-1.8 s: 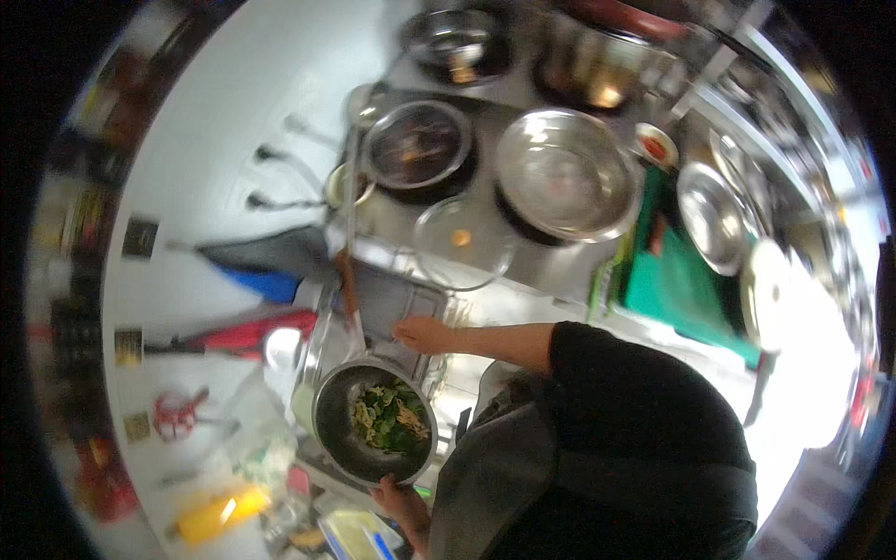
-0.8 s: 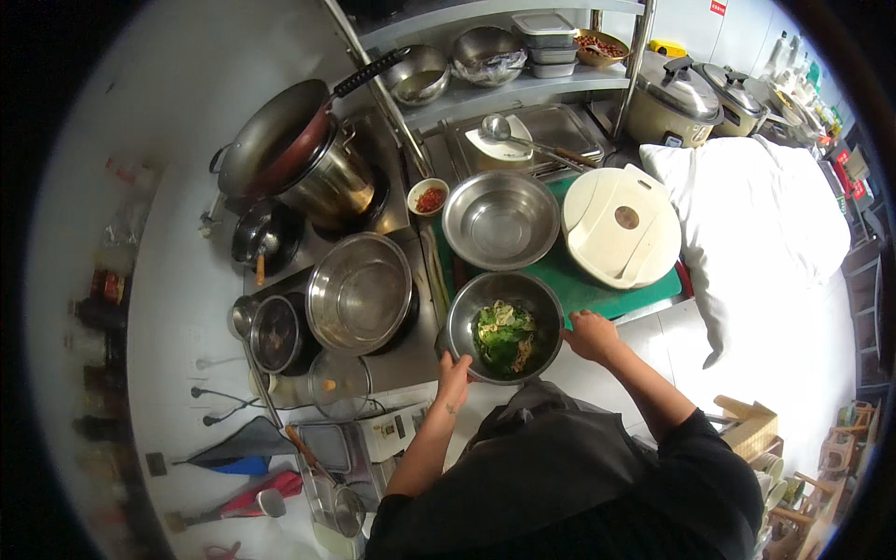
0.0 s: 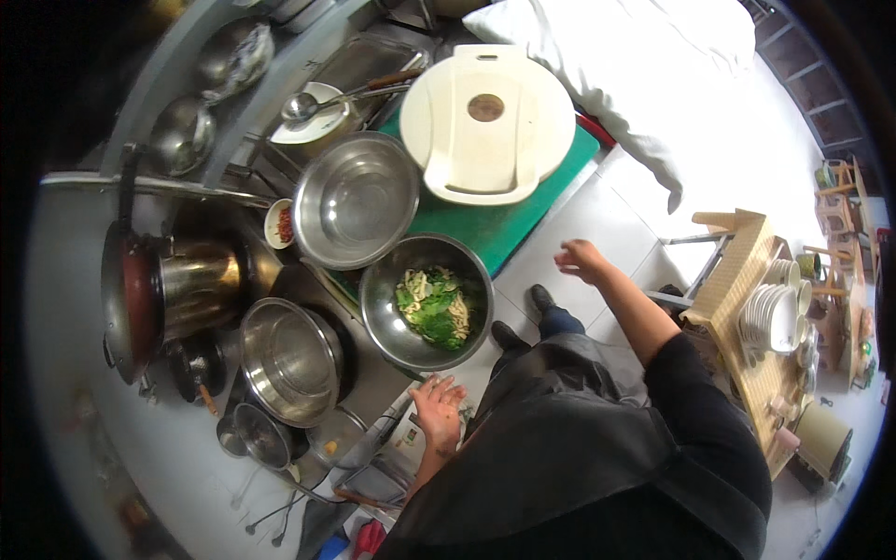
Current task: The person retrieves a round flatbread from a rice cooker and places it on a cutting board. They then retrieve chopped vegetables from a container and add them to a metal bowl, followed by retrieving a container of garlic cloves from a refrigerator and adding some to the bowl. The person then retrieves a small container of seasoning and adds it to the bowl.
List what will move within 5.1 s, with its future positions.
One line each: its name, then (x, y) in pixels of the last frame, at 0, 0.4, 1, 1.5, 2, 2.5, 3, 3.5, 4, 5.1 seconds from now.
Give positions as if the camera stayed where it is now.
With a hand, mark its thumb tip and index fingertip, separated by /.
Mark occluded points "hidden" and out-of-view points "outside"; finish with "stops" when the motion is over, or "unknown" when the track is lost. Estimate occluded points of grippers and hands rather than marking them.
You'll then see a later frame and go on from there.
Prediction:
stainless steel refrigerator door: hidden (528, 230) (516, 346) (475, 383) stops
large container with pale green lid: hidden hidden hidden hidden (459, 248) (459, 248) (492, 218) (515, 224) (463, 246) (461, 250)
clear square container of ginger: hidden hidden hidden hidden hidden hidden (449, 238) (444, 234) hidden (419, 281)
white square lid: hidden hidden hidden hidden hidden hidden (445, 233) (439, 229) hidden (414, 283)
left hand: (410, 389)/(436, 378) (486, 405)/(494, 400) (568, 372)/(545, 387) (515, 419)/(490, 433) (469, 278)/(465, 278) (454, 275)/(450, 270) (449, 258)/(448, 254) (443, 247)/(446, 240) (465, 286)/(460, 275) (403, 294)/(403, 290)
right hand: (560, 241)/(557, 248) (559, 193)/(545, 199) (614, 360)/(615, 368) (526, 289)/(523, 290) (483, 267)/(480, 268) (488, 239)/(478, 235) (504, 198)/(489, 197) (539, 207)/(523, 202) (477, 237)/(474, 231) (477, 236)/(475, 219)

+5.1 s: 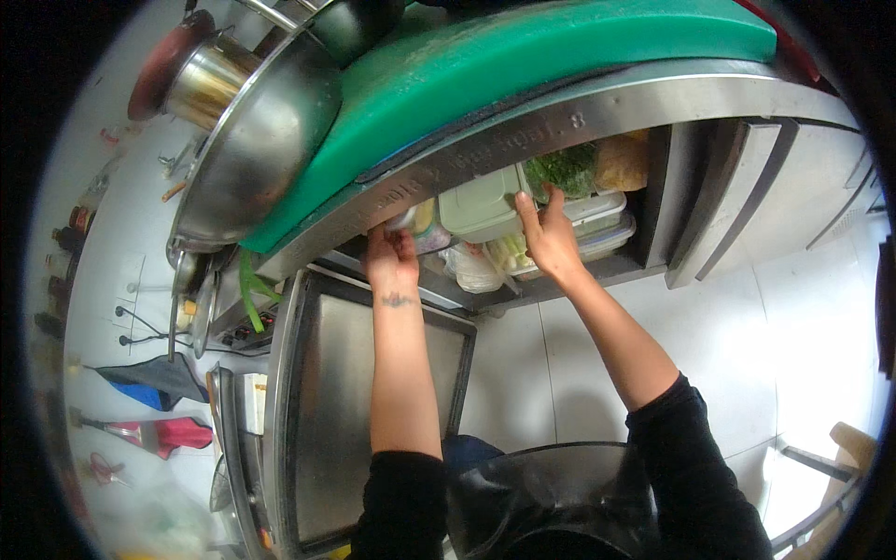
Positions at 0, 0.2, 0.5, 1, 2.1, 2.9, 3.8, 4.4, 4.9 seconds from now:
clear square container of ginger: (410, 220) (417, 243) (449, 288) (520, 339) (517, 336) (523, 332) (526, 345) stops
white square lid: (402, 217) (408, 240) (446, 285) (525, 335) (514, 333) (513, 330) (618, 292) (618, 294) (619, 275)
left hand: (373, 216)/(380, 215) (389, 265)/(394, 268) (413, 318)/(422, 314) (460, 344)/(507, 314) (471, 326)/(525, 304) stops
right hand: (519, 196)/(547, 193) (514, 196)/(541, 188) (533, 211)/(560, 184) (558, 321)/(556, 304) (560, 359)/(531, 340) (547, 357)/(529, 339) (654, 296)/(649, 289) (655, 298)/(650, 290) (646, 295)/(647, 280)

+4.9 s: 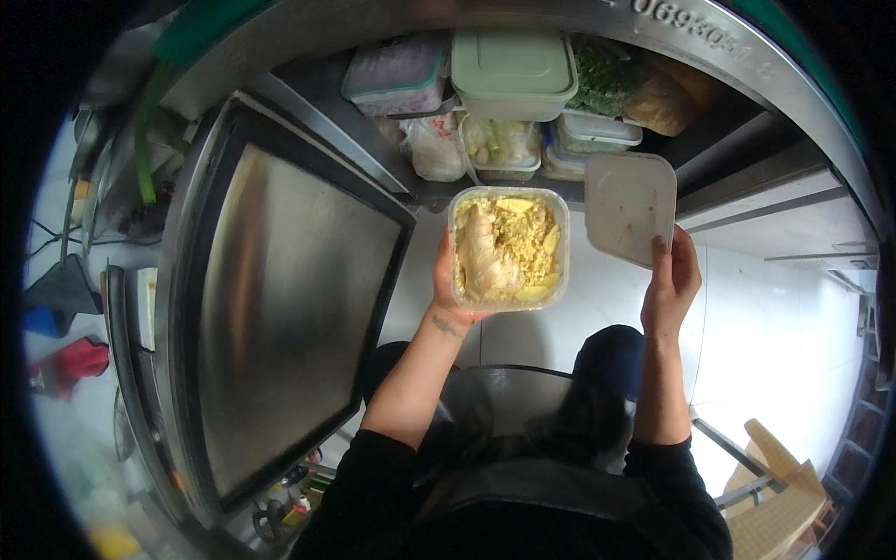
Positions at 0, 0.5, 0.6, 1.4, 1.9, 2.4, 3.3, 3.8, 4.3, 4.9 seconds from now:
large container with pale green lid: (512, 71) (512, 71) (512, 71) (512, 71) (509, 74) (511, 58) (553, 80) (552, 66) (570, 67) (585, 61)
clear square container of ginger: (508, 248) (502, 245) (504, 248) (473, 237) (392, 88) (379, 72) (382, 69) (366, 71) (380, 65) (367, 106)
white square lid: (630, 209) (504, 240) (506, 244) (471, 231) (385, 81) (365, 69) (362, 69) (353, 62) (367, 58) (359, 97)
teal-rimmed container of purple food: (396, 76) (396, 76) (396, 76) (396, 76) hidden hidden hidden (392, 101) (393, 97) (389, 141)
left hand: (444, 223)/(506, 207) (460, 226)/(511, 217) (461, 227)/(509, 218) (412, 245)/(453, 209) (339, 92)/(380, 93) (368, 59)/(388, 79) (371, 69)/(378, 74) (360, 94)/(369, 114) (355, 81)/(381, 109) (354, 160)/(381, 168)
right hand: (657, 241)/(657, 225) (533, 300)/(515, 278) (534, 306)/(514, 284) (516, 312)/(497, 279) (528, 72)/(544, 87) (559, 37)/(544, 39) (551, 89)/(552, 95) (533, 71)/(550, 83) (545, 120)/(545, 124) (477, 114)/(473, 121)

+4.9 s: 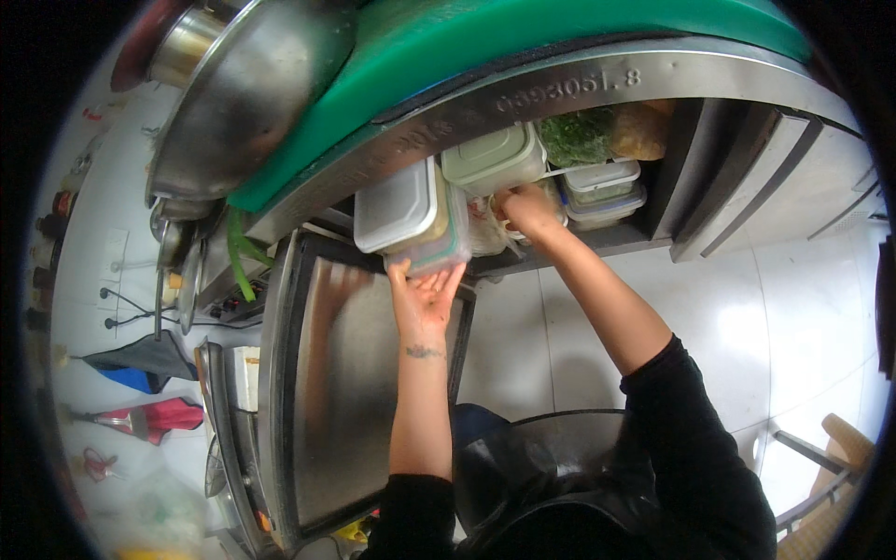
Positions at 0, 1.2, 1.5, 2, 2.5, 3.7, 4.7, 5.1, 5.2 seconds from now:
large container with pale green lid: (493, 158) (493, 158) (493, 158) (493, 158) (493, 158) (500, 162) (486, 135) stops
clear square container of ginger: (403, 210) (398, 269) (392, 257) (395, 223) (421, 188) (420, 164) stops
white square lid: (395, 204) (391, 267) (384, 253) (388, 217) (416, 181) (414, 159) stops
teal-rimmed container of purple food: (427, 235) (429, 284) (423, 275) (425, 245) (442, 214) (429, 208) (430, 184) (436, 190) (438, 194)
metal container of garlic cloves: hidden hidden (482, 241) (491, 238) (502, 268) (495, 268) (620, 303) (615, 309) (608, 317)
clear lid with orange valve: hidden hidden hidden (489, 234) (500, 264) (494, 265) (619, 301) (614, 306) (607, 314)
left hand: (403, 256)/(429, 256) (406, 334)/(423, 312) (400, 323)/(417, 300) (401, 281)/(423, 270) (420, 230)/(438, 230) (517, 186)/(447, 188) (467, 155)/(421, 196) (463, 181)/(419, 207) (454, 207)/(415, 221)
right hand: (495, 195)/(495, 201) (460, 208)/(463, 221) (474, 225)/(480, 234) (500, 226)/(503, 230) (522, 245)/(530, 243) (508, 245)/(517, 247) (651, 306)/(643, 305) (647, 315)/(641, 308) (640, 321)/(634, 314)

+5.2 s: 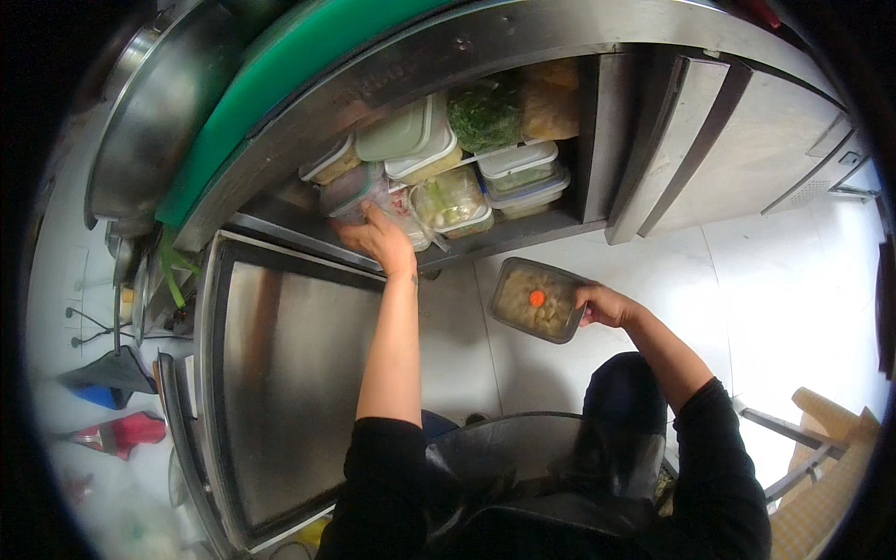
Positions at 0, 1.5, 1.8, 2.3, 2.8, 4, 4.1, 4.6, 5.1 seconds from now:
metal container of garlic cloves: (539, 301) (470, 287) (483, 332) (485, 399) (447, 432) (106, 377) (98, 344) (111, 353) (141, 273)
clear lid with orange valve: (538, 298) (470, 284) (483, 331) (484, 398) (446, 430) (105, 381) (97, 346) (109, 358) (139, 277)
white-lidded rectangular container of chopped greens: (518, 165) (534, 187) (540, 196) (553, 214) (567, 236) hidden hidden outside outside
left hand: (368, 202)/(336, 218) (427, 289)/(433, 282) (439, 335)/(455, 326) (446, 402)/(469, 388) (397, 429)/(425, 416) (86, 379)/(102, 350) (82, 358)/(98, 326) (84, 389)/(108, 363) (108, 313)/(145, 285)
right hand: (573, 303)/(567, 297) (580, 189)/(578, 190) (588, 215)/(589, 224) (568, 215)/(564, 213) (631, 295)/(626, 305) unknown

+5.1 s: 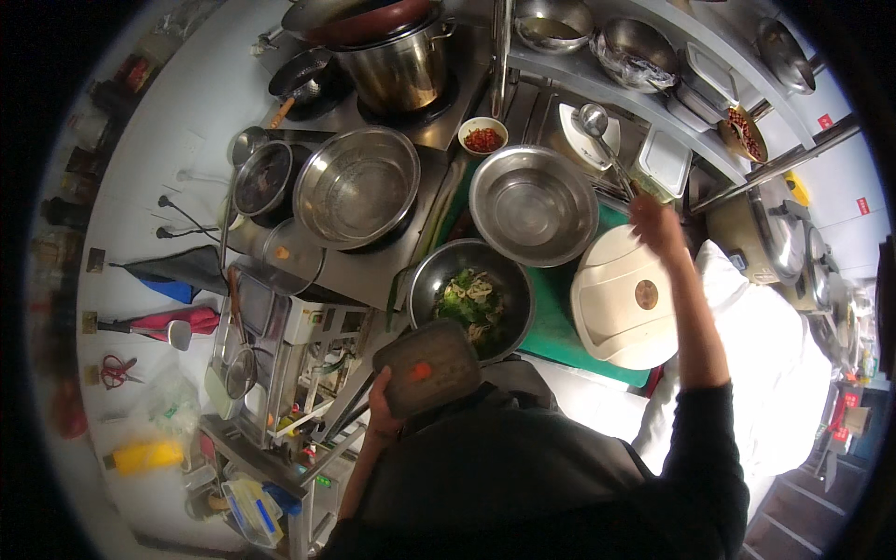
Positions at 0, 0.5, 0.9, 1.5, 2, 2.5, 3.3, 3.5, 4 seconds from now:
stainless steel refrigerator door: (357, 385) (357, 385) (371, 374) (383, 364) (420, 370) (466, 432) (477, 382) hidden hidden
metal container of garlic cloves: (427, 370) (429, 354) (409, 350) (433, 434) (438, 455) (434, 462) (431, 417) (416, 384) (426, 362)
clear lid with orange valve: (424, 370) (428, 352) (409, 349) (437, 434) (441, 455) (436, 462) (478, 451) (562, 420) (547, 334)
left hand: (384, 368)/(406, 358) (388, 339)/(416, 337) (366, 335)/(389, 328) (357, 377)/(334, 374) (410, 428)/(403, 422) (406, 434)/(443, 435) (423, 391)/(454, 389) (385, 336)/(446, 356) (403, 324)/(447, 333)
right hand: (635, 209)/(629, 213) (522, 343)/(520, 349) (491, 355)/(504, 338) (462, 423)/(458, 407) (468, 461)/(467, 444) (465, 466)/(482, 456) (520, 442)/(526, 431) (596, 432)/(588, 430) (556, 358)/(577, 360)

